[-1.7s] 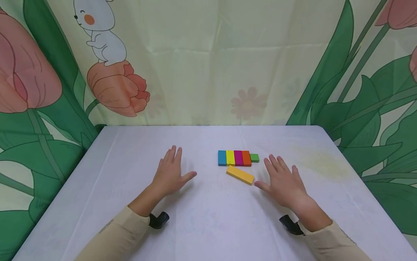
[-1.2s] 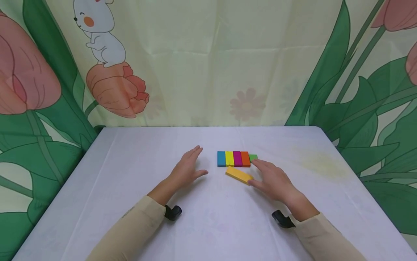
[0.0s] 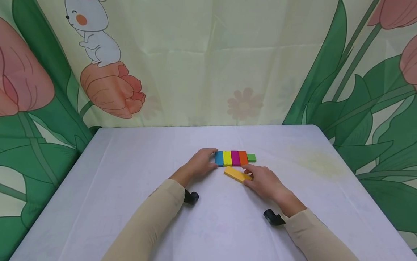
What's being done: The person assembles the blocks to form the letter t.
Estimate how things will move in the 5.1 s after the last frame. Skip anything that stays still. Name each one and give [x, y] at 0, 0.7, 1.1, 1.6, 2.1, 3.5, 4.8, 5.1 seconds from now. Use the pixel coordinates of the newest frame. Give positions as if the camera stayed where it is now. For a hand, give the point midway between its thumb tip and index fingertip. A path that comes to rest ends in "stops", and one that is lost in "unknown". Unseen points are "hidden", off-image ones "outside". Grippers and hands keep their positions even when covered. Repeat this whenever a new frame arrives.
long light orange block: [238, 175] [239, 177] [241, 180] [239, 183] [238, 182] [235, 190] [233, 197] [233, 200]
blue block: [220, 159] [219, 161] [219, 162] [217, 166] [218, 168] [219, 172] [222, 178] [223, 180]
left hand: [220, 159] [219, 161] [220, 162] [218, 165] [220, 166] [219, 172] [222, 180] [222, 181]
right hand: [245, 177] [244, 180] [242, 183] [242, 185] [240, 181] [237, 190] [235, 198] [234, 200]

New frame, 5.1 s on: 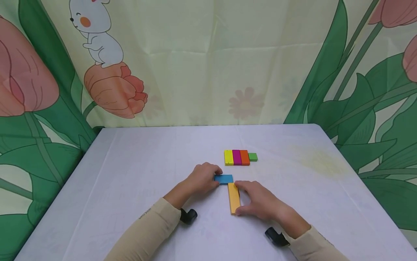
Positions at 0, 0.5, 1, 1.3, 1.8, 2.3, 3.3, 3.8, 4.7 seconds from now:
left hand: [223, 180] [223, 182] [223, 183] [223, 183] [223, 183] [230, 189] [234, 190] stops

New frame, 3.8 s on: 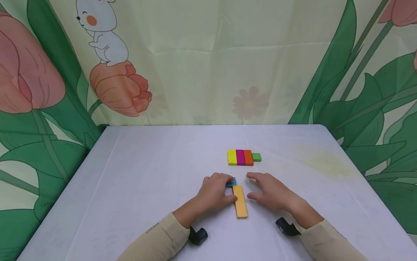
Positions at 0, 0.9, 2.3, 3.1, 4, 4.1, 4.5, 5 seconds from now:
red-orange block: [249, 157] [247, 157] [249, 164] [249, 168] [248, 175] stops
right hand: [249, 186] [251, 158] [252, 162] [252, 166] [251, 173] [251, 174] [251, 176] [250, 178]

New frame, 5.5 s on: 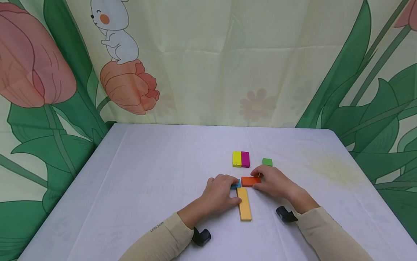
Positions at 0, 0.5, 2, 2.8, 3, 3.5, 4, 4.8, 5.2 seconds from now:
left hand: [242, 192] [242, 193] [242, 192] [242, 192] [242, 192] [242, 193] [242, 193] [242, 192] [238, 176]
right hand: [254, 182] [253, 183] [253, 184] [250, 187] [250, 187] [248, 187] stops

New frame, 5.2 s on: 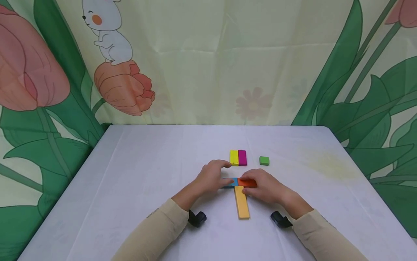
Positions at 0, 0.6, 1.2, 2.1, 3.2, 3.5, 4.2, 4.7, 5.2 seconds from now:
bright yellow block: [234, 157] [234, 157] [235, 158] [235, 159] [235, 165] [235, 166] stops
left hand: [235, 175] [235, 159] [234, 157] [235, 158] [235, 164] [236, 166] [237, 168] stops

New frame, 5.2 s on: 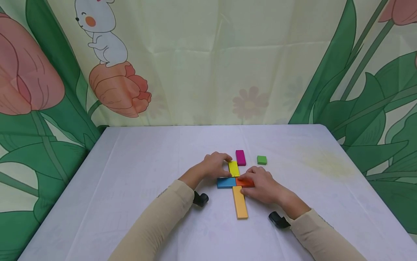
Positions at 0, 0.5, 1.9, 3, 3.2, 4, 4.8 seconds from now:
left hand: [235, 169] [235, 169] [236, 169] [238, 177] stops
right hand: [242, 187] [242, 187] [242, 187] [242, 187] [242, 187] [249, 177] [264, 160]

